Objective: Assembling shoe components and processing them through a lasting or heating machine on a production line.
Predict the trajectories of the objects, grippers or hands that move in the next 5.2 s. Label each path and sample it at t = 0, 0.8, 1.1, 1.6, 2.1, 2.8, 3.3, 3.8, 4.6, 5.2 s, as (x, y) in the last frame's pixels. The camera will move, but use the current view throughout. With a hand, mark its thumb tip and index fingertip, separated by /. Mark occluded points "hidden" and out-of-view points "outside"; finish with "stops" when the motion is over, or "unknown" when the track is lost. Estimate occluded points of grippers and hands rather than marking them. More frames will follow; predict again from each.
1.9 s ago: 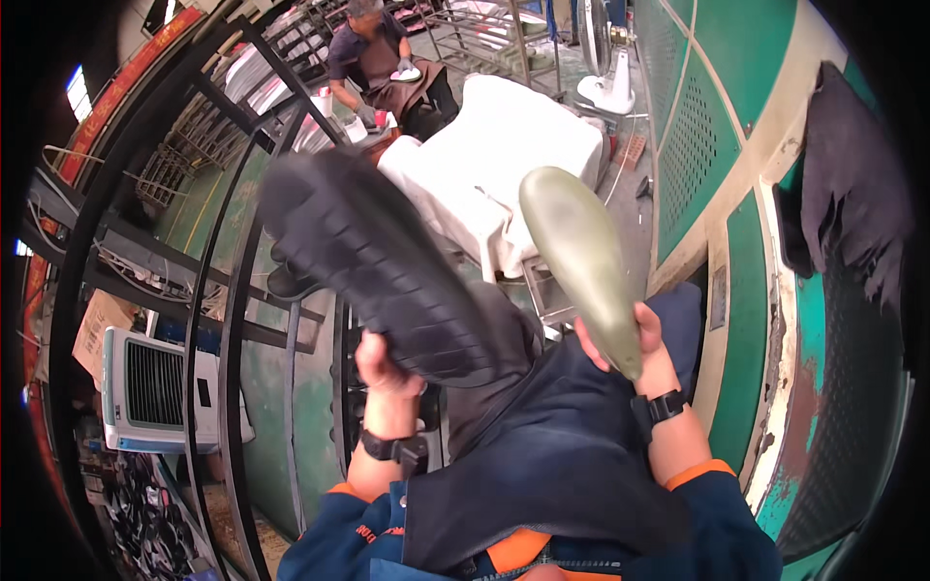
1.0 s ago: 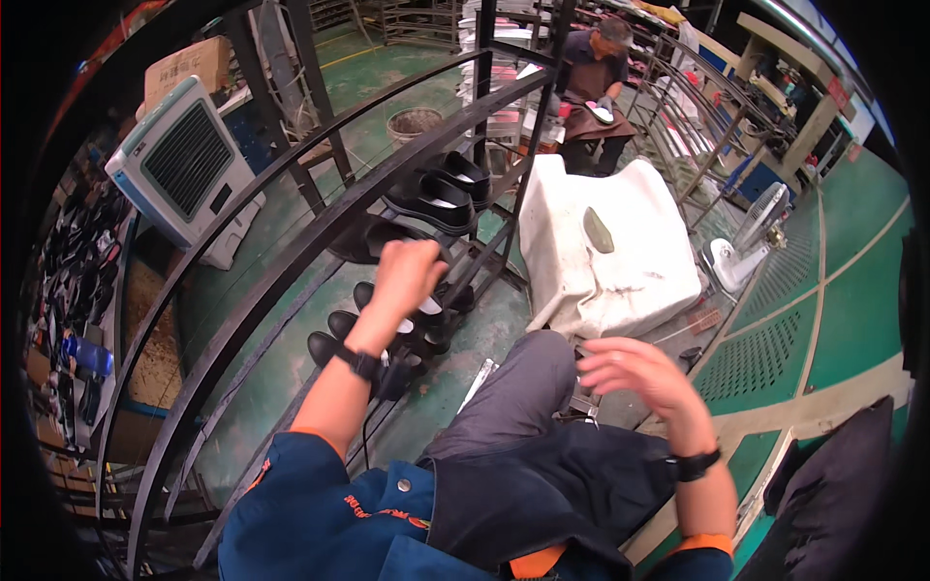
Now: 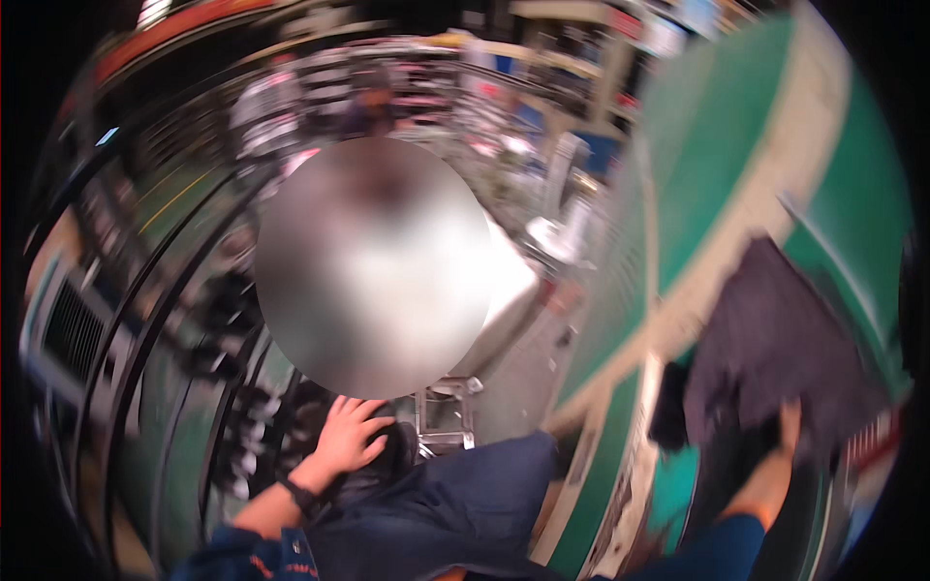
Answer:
black slip-on shoe: hidden hidden hidden hidden (793, 490) (429, 494) (425, 493) (410, 488) (398, 488) (421, 467)
left hand: (375, 447)/(380, 427) (381, 438)/(384, 421) (377, 438)/(379, 419) (376, 437)/(379, 420) (534, 475)/(579, 457) (393, 460)/(420, 475) (432, 434)/(441, 442) (422, 415)/(447, 427) (413, 410)/(433, 421) (381, 425)/(413, 413)
right hand: (771, 383)/(772, 373) (736, 398)/(754, 389) (730, 400)/(746, 382) (745, 411)/(760, 385) (750, 465)/(735, 429) (478, 427)/(461, 431) (476, 423)/(462, 423) (455, 411)/(437, 413) (446, 412)/(415, 416) (482, 380)/(452, 380)

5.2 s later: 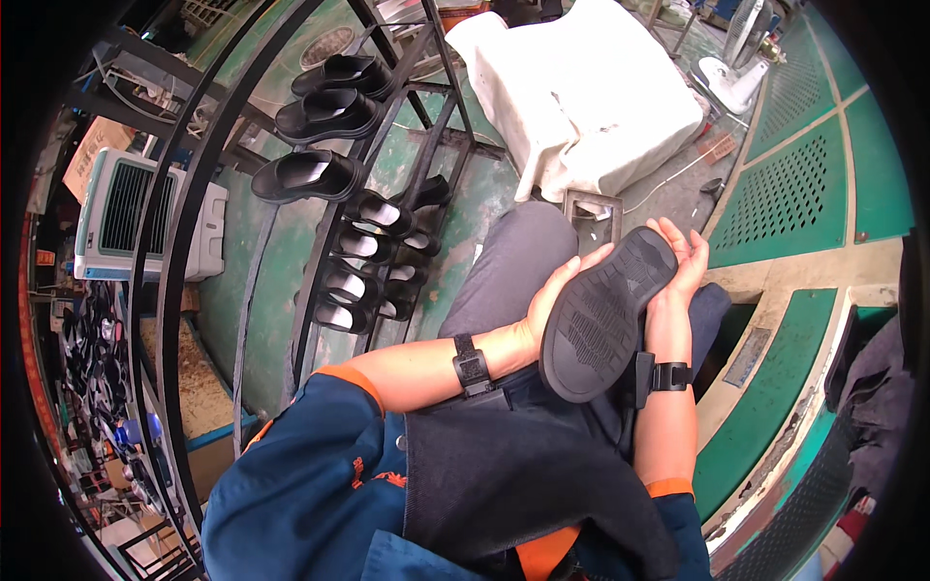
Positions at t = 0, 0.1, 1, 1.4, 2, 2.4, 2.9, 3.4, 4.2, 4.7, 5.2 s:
black slip-on shoe: (603, 315) (604, 315) (611, 353) (652, 317) (366, 216) (294, 277) hidden hidden (286, 225) stops
olive green shoe last: hidden hidden hidden hidden (611, 71) (551, 61) (551, 61) (551, 61) hidden hidden hidden
left hand: (579, 256)/(617, 249) (579, 257)/(616, 249) (572, 359)/(609, 365) (582, 351)/(634, 321) (344, 347)/(327, 212) (374, 269)/(344, 264) (320, 222)/(296, 209) (535, 276)/(549, 243) (569, 282)/(581, 256) (578, 283)/(587, 257) (530, 265)/(546, 236)
right hand: (693, 234)/(659, 221) (693, 231)/(660, 220) (646, 247)/(633, 226) (682, 264)/(651, 255) (581, 151)/(532, 168) (426, 255)/(413, 250) (819, 301)/(802, 278) (866, 455)/(861, 450) (862, 179)/(860, 171) (847, 193)/(844, 181) (842, 460)/(859, 452)

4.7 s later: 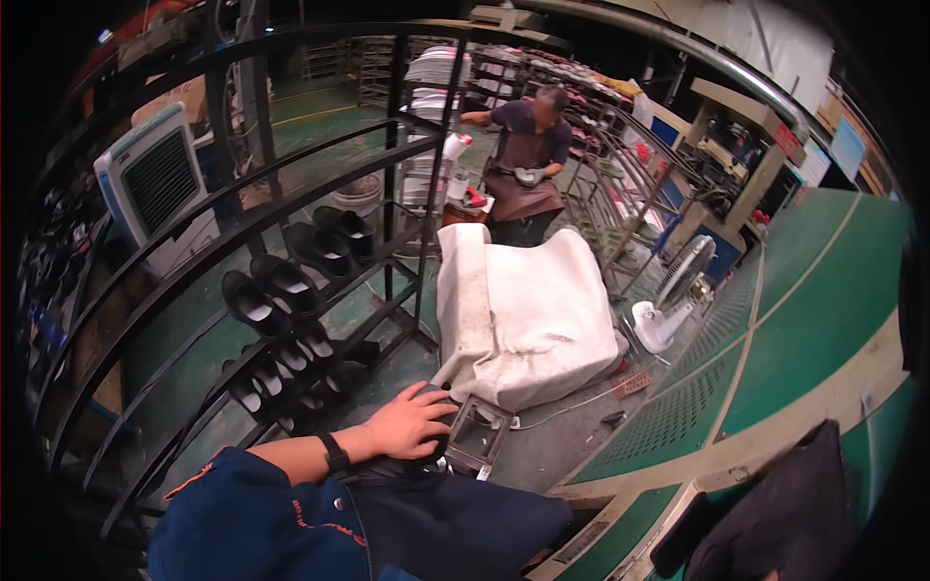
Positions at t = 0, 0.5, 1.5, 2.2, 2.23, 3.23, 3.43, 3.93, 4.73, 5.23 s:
black slip-on shoe: hidden hidden (431, 484) (414, 472) (412, 472) (454, 454) (434, 459) (411, 471) (343, 358) (201, 335)
olive green shoe last: hidden hidden hidden hidden hidden hidden hidden hidden (528, 297) (378, 266)
left hand: (434, 445)/(448, 431) (403, 419)/(422, 404) (431, 466)/(447, 477) (454, 434)/(460, 430) (464, 425)/(469, 420) (445, 422)/(466, 438) (423, 422)/(461, 443) (412, 436)/(423, 429) (303, 416)/(317, 319) (271, 363)/(257, 360)
right hand: (730, 403)/(730, 394) outside (523, 464)/(510, 459) (490, 442)/(476, 437) (484, 437)/(469, 432) (543, 442)/(502, 425) (534, 441)/(501, 422) (520, 442)/(500, 429) (511, 357)/(489, 356) (346, 394)/(339, 391)

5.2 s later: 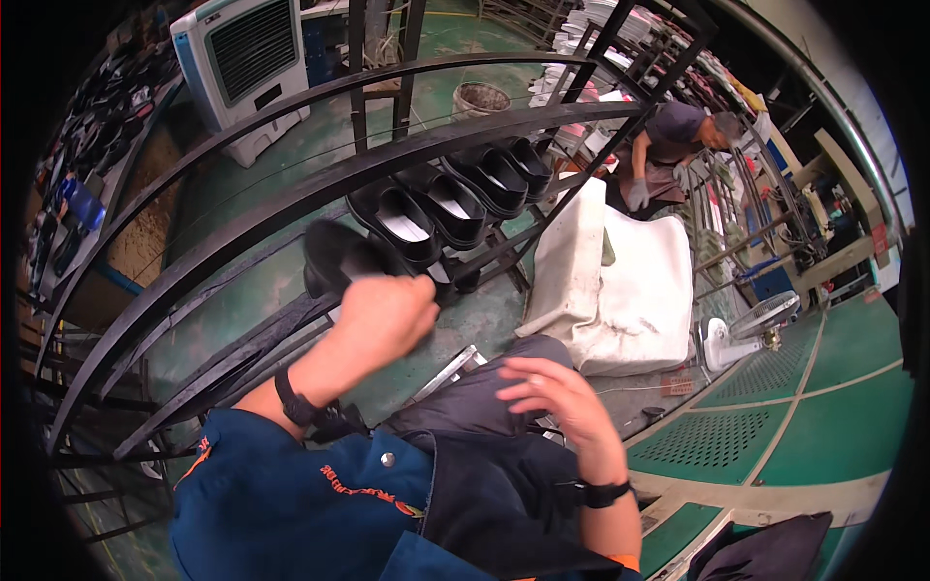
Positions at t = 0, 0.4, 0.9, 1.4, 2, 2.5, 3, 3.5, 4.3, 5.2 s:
black slip-on shoe: (346, 264) hidden hidden hidden (348, 239) stops
black slip-on shoe: hidden hidden hidden hidden hidden outside outside (531, 464) (532, 456) (574, 457)
left hand: (433, 312)/(413, 304) (396, 253)/(383, 239) (550, 389)/(560, 386) (555, 392)/(564, 390) (563, 412)/(569, 406) (563, 353)/(567, 356) (634, 531)/(660, 525) (540, 440)/(546, 453) (600, 416)/(592, 430) (582, 416)/(604, 426)
right hand: (532, 376)/(510, 362) (692, 483)/(683, 466) outside (720, 563)/(727, 563) (736, 531)/(746, 524) outside outside (597, 465)/(589, 453) (598, 439)/(582, 421) (645, 448)/(626, 420)

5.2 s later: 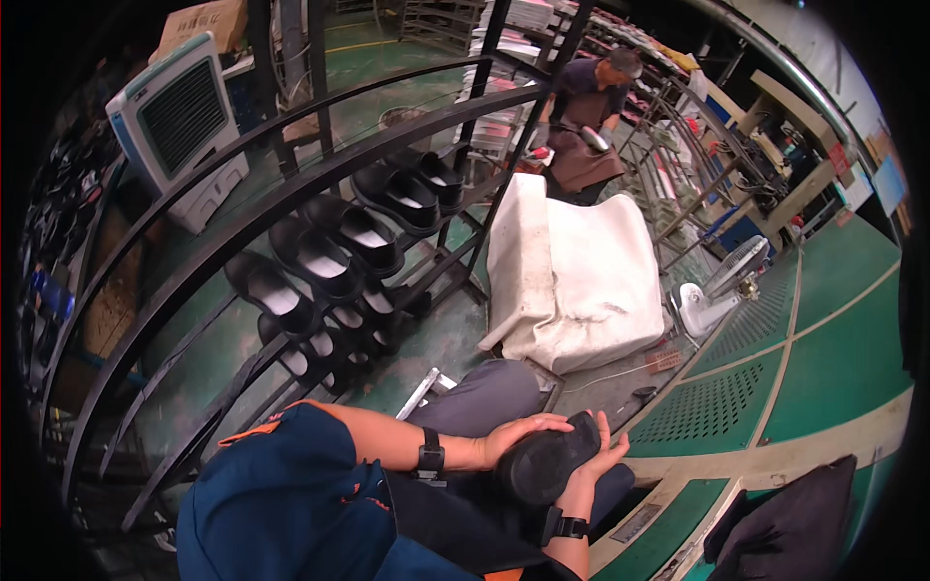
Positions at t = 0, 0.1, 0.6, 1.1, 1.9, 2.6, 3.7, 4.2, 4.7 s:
black slip-on shoe: (549, 460) (548, 461) (519, 485) (512, 333) (196, 373) hidden hidden (226, 367) (226, 367)
olive green shoe last: hidden hidden hidden (621, 325) (519, 252) hidden hidden hidden hidden
left hand: (540, 418)/(570, 423) (542, 419)/(573, 421) (517, 473)/(518, 456) (434, 364)/(478, 323) (280, 404)/(261, 394) (461, 360)/(469, 343) (517, 391)/(533, 367) (528, 394)/(540, 372) (523, 391)/(532, 370)
right hand: (628, 434)/(600, 410) (633, 435)/(607, 410) (580, 435)/(562, 425) (634, 378)/(603, 358) (470, 408)/(456, 395) (756, 514)/(750, 497) outside (749, 576)/outside outside

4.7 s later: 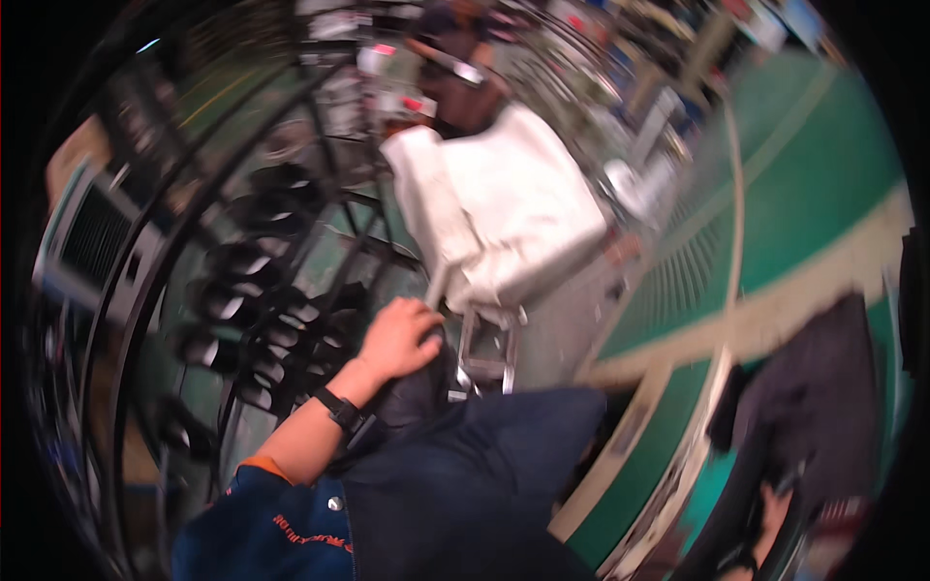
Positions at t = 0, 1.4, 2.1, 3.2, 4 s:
black slip-on shoe: hidden (465, 427) (429, 417) (433, 397) (395, 286)
left hand: (436, 342)/(438, 318) (438, 398)/(463, 414) (486, 337)/(491, 360) (395, 379)/(429, 394) (325, 376)/(370, 338)
right hand: (767, 487)/(788, 480) (543, 380)/(525, 377) (493, 349)/(474, 346) (542, 319)/(519, 310) (545, 398)/(491, 388)

